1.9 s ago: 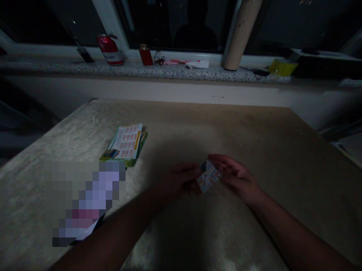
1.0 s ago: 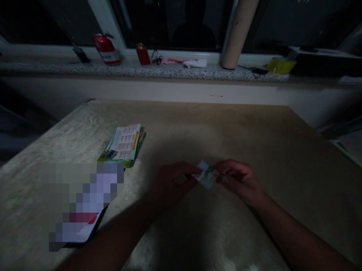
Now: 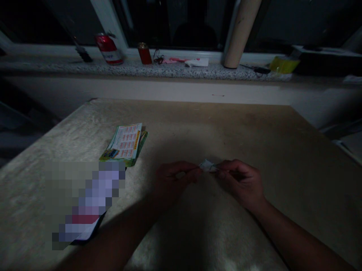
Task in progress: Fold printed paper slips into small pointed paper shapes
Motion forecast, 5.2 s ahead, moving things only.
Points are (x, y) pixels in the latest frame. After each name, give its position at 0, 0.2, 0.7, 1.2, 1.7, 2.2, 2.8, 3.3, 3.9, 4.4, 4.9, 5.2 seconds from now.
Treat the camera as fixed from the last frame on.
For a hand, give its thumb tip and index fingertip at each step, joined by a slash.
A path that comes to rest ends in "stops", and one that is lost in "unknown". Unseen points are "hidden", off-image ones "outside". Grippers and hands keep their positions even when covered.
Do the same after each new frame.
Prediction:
small folded printed paper slip: (207, 166) (207, 166) (208, 167) (209, 170) (210, 170) (212, 168) (212, 168) (212, 167) (209, 174) stops
left hand: (200, 171)/(200, 172) (200, 169)/(200, 173) (203, 172)/(200, 176) (205, 173)/(198, 178) (204, 172)/(197, 178) (203, 168)/(204, 180) (202, 169)/(202, 183) (202, 171)/(200, 187) (205, 173)/(202, 188) (205, 172)/(203, 188) (204, 171)/(202, 186) (207, 174)/(205, 185)
right hand: (216, 173)/(218, 173) (217, 173)/(219, 175) (215, 170)/(218, 176) (214, 168)/(220, 178) (215, 167)/(221, 177) (218, 167)/(225, 175) (218, 167)/(225, 175) (219, 166)/(225, 174) (212, 174)/(220, 181) (211, 172)/(220, 178) (210, 178)/(212, 191) (210, 179)/(212, 193)

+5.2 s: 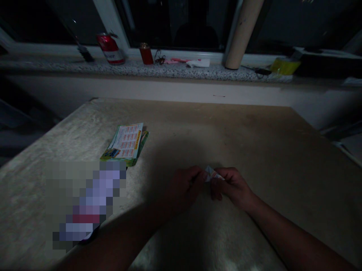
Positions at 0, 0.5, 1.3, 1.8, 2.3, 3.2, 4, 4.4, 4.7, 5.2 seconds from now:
small folded printed paper slip: (212, 174) (213, 175) (212, 174) (209, 173) (210, 175) (211, 172) (212, 170) (213, 168) (209, 163) (208, 166)
left hand: (207, 174)/(205, 186) (206, 173)/(203, 187) (205, 172)/(203, 186) (205, 170)/(202, 185) (208, 177)/(204, 189) (211, 178)/(207, 187) (208, 177)/(205, 184) (206, 175)/(205, 183) (200, 169)/(197, 177) (197, 166)/(196, 169)
right hand: (211, 180)/(213, 193) (212, 182)/(215, 192) (214, 180)/(216, 195) (217, 176)/(216, 193) (215, 175)/(217, 195) (217, 170)/(221, 192) (219, 168)/(223, 189) (220, 167)/(224, 187) (219, 169)/(216, 169) (214, 172)/(213, 168)

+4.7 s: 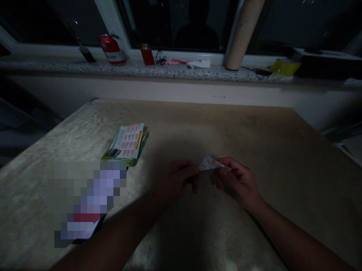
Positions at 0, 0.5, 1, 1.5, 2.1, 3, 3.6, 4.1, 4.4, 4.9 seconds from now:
small folded printed paper slip: (210, 163) (209, 167) (209, 172) (208, 172) (209, 171) (211, 173) (211, 174) (207, 171) (209, 173) (212, 179)
left hand: (201, 169)/(198, 178) (198, 166)/(196, 169) (205, 175)/(205, 176) (205, 175)/(207, 177) (206, 175)/(208, 171) (205, 175)/(206, 169) (205, 173)/(206, 172) (204, 171)/(204, 160) (209, 178)/(206, 163) (210, 176)/(212, 173)
right hand: (220, 169)/(217, 169) (215, 173)/(214, 169) (215, 174)/(216, 174) (214, 175)/(214, 173) (215, 173)/(211, 170) (211, 176)/(206, 170) (211, 176)/(209, 174) (212, 173)/(214, 173) (210, 174)/(213, 175) (211, 179)/(215, 177)

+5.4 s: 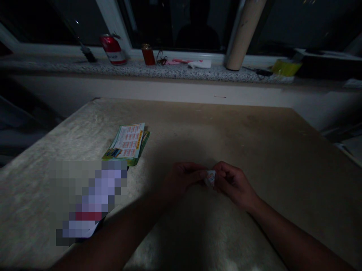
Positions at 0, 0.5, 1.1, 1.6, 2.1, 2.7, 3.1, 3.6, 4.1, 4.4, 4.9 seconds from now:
small folded printed paper slip: (210, 178) (208, 172) (206, 170) (206, 169) (206, 172) (207, 179) (209, 178) (210, 180) (209, 179) (209, 183) (207, 196)
left hand: (208, 173)/(208, 175) (205, 168)/(204, 168) (206, 169)/(205, 170) (207, 172)/(205, 168) (209, 176)/(201, 175) (211, 176)/(206, 186) (213, 178)/(211, 187) (213, 182)/(209, 190) (212, 180)/(209, 194) (211, 180)/(207, 193) (214, 190)/(207, 199)
right hand: (211, 176)/(214, 181) (209, 180)/(218, 184) (213, 174)/(212, 184) (214, 176)/(212, 184) (212, 179)/(212, 184) (211, 184)/(216, 191) (216, 179)/(218, 188) (214, 181)/(221, 192) (215, 179)/(219, 190) (213, 185)/(218, 194) (210, 197)/(221, 204)

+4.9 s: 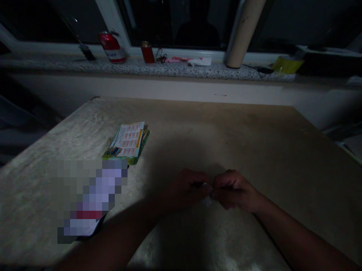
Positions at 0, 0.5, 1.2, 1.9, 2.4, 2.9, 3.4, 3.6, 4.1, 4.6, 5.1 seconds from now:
small folded printed paper slip: (208, 194) (209, 189) (208, 175) (209, 179) (210, 191) (211, 184) (210, 172) (211, 169) (213, 164) (204, 165) (204, 167)
left hand: (214, 189)/(207, 198) (213, 176)/(206, 194) (215, 182)/(207, 195) (208, 177)/(205, 185) (210, 180)/(206, 190) (206, 174)/(202, 185) (200, 165)/(200, 174) (199, 167)/(199, 173) (196, 165)/(197, 170) (190, 161)/(189, 164) (193, 165)/(200, 160)
right hand: (211, 196)/(221, 203) (214, 185)/(219, 194) (215, 178)/(219, 187) (213, 177)/(214, 183) (210, 183)/(216, 195) (212, 175)/(217, 189) (220, 166)/(213, 171) (223, 163)/(217, 164) (229, 158)/(224, 160) (215, 163)/(216, 167) (213, 165)/(208, 164)

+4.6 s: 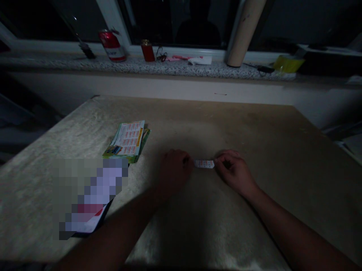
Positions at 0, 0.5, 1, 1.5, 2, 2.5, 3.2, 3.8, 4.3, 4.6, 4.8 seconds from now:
small folded printed paper slip: (204, 163) (204, 166) (204, 168) (210, 171) (213, 176) (213, 178) (212, 178) (209, 175) (210, 173) (209, 172) (208, 170)
left hand: (190, 159)/(189, 162) (193, 164)/(201, 159) (203, 173)/(204, 169) (208, 175)/(205, 173) (210, 180)/(209, 177) (210, 183)/(210, 181) (210, 182)/(210, 182) (208, 179)/(207, 177) (207, 175)/(204, 176) (206, 174)/(201, 176) (204, 172)/(200, 174)
right hand: (215, 161)/(216, 166) (214, 164)/(208, 163) (212, 169)/(206, 167) (212, 175)/(210, 175) (214, 180)/(213, 179) (214, 182)/(213, 179) (215, 181)/(213, 180) (216, 178)/(214, 178) (216, 176)/(214, 177) (217, 175)/(214, 176) (216, 172)/(214, 173)

